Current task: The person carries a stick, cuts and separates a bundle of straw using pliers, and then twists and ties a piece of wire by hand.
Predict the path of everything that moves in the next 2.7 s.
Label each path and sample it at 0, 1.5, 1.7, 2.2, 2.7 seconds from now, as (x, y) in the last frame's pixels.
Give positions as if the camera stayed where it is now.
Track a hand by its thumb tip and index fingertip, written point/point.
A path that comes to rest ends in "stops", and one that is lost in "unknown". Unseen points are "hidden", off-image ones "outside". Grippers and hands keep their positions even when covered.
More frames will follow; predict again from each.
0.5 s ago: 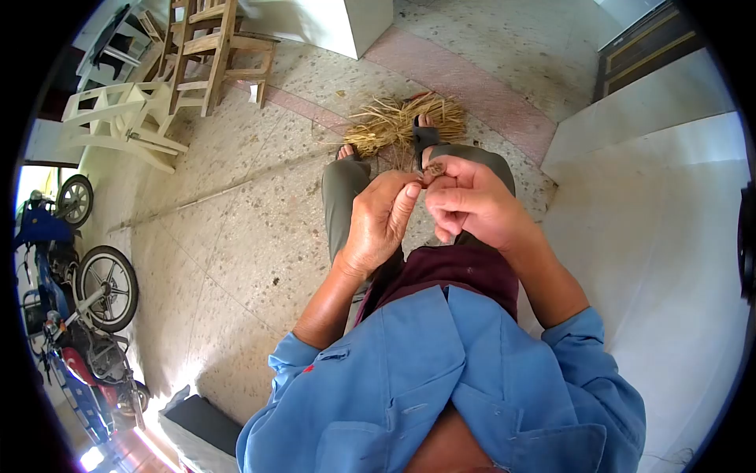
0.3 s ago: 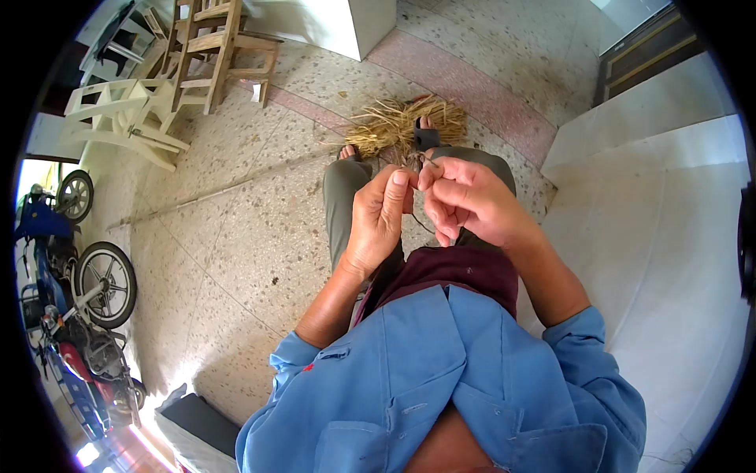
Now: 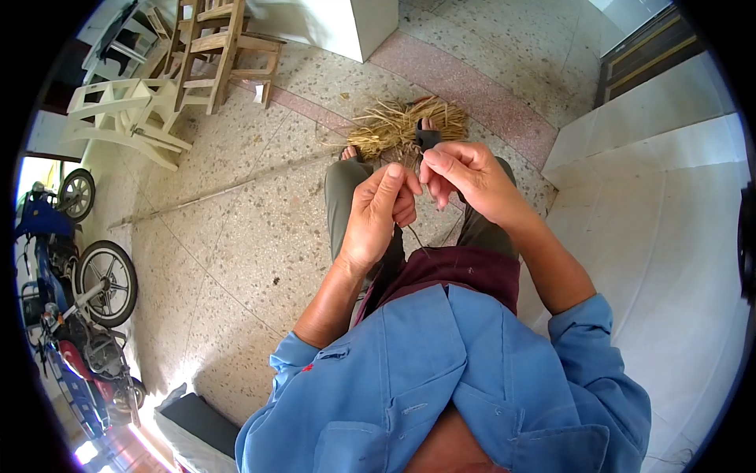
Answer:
thin rusty piece of wire: (412, 171) (385, 158) (392, 171) (401, 189) (409, 189)
left hand: (391, 166)/(416, 190) (372, 154)/(393, 151) (378, 167)/(397, 169) (387, 180)/(398, 201) (401, 180)/(411, 203)
right hand: (432, 154)/(429, 182) (395, 181)/(408, 192) (407, 187)/(418, 196) (416, 209)/(428, 212) (424, 202)/(431, 198)

